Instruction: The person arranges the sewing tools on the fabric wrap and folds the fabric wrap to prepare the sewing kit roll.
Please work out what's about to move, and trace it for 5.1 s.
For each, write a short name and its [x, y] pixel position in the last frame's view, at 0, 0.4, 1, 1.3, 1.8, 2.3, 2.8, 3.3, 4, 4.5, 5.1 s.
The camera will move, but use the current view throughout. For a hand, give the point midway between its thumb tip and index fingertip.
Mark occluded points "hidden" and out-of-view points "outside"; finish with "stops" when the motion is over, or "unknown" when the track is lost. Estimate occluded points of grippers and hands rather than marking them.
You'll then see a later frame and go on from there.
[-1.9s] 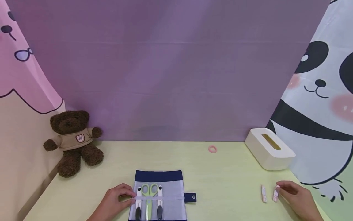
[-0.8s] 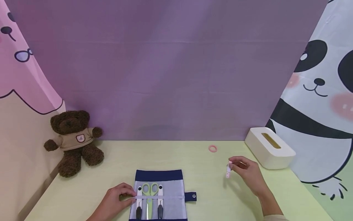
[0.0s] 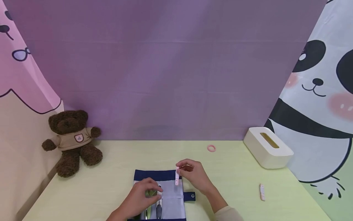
small pink clip: [177, 176] [168, 185] [168, 186] [167, 186] [167, 186] [166, 187] [166, 187] [166, 189] [166, 191] stops
right hand: [183, 166] [173, 175] [174, 176] [173, 176] [172, 178] [172, 178] [172, 179] [171, 180] [171, 183] stops

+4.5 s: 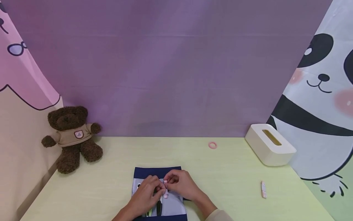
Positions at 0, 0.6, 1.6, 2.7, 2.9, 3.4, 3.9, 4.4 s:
right hand: [172, 180] [172, 181] [172, 184] [176, 181] [197, 171] [263, 171] [267, 179] [266, 181]

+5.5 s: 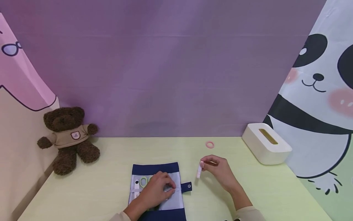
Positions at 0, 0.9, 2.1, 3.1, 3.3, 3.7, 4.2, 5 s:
small pink clip: [200, 170] [173, 179] [177, 179] [177, 185] [177, 186] stops
left hand: [182, 186] [181, 185] [181, 186] [181, 185] [181, 185] [181, 185] [180, 184] [147, 164]
right hand: [206, 161] [181, 169] [184, 170] [181, 176] [181, 177] [181, 180] [181, 179] [187, 208]

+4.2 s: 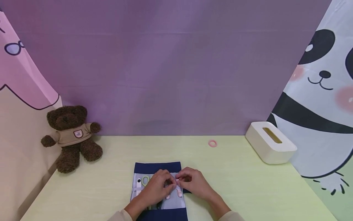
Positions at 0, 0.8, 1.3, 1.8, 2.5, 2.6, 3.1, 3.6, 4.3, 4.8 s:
navy fabric tool wrap: [158, 190] [157, 191] [157, 190] [165, 184] [168, 184] [168, 184] [172, 183] [176, 182] stops
small pink clip: hidden [167, 190] [167, 189] [172, 176] [173, 172] [173, 173] [174, 172] stops
small pink clip: [179, 188] [179, 188] [179, 186] [179, 169] [176, 163] [176, 163] [174, 162] stops
left hand: [183, 183] [150, 163] [147, 165] [142, 174] [146, 183] [146, 182] [150, 191] [156, 196] [161, 201] [158, 197]
right hand: [183, 178] [189, 207] [189, 211] [201, 183] [204, 168] [204, 171] [202, 166] [202, 162] [202, 195] [203, 192]

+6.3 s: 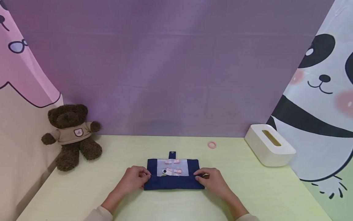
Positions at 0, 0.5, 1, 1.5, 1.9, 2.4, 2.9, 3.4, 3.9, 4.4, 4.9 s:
navy fabric tool wrap: [174, 175] [173, 175] [174, 176] [173, 176] [173, 176] [173, 176] [174, 176] [173, 177] [169, 176] [166, 175] [168, 175]
small pink clip: [172, 161] [172, 161] [172, 161] [172, 161] [172, 161] [172, 161] [173, 165] [170, 169] hidden hidden hidden
left hand: [159, 174] [169, 181] [171, 184] [171, 184] [172, 184] [172, 184] [171, 179] [169, 173] [165, 172] [160, 169] [164, 171]
right hand: [201, 174] [200, 174] [201, 174] [199, 175] [195, 182] [194, 182] [195, 182] [194, 175] [190, 166] [185, 161] [189, 163]

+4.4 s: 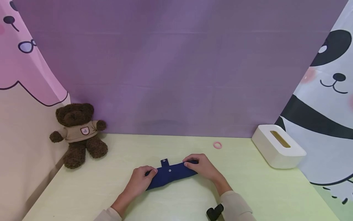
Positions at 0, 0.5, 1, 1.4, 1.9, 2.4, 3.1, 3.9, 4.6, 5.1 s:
navy fabric tool wrap: [170, 174] [173, 175] [183, 180] [184, 181] stops
left hand: [165, 168] [169, 170] [179, 176] [181, 176] [180, 177] [181, 178] [181, 176] [183, 178] unknown
right hand: [190, 161] [194, 163] [203, 169] [204, 171] [207, 165] [200, 174] [201, 179] [198, 169] [192, 163] [191, 164]

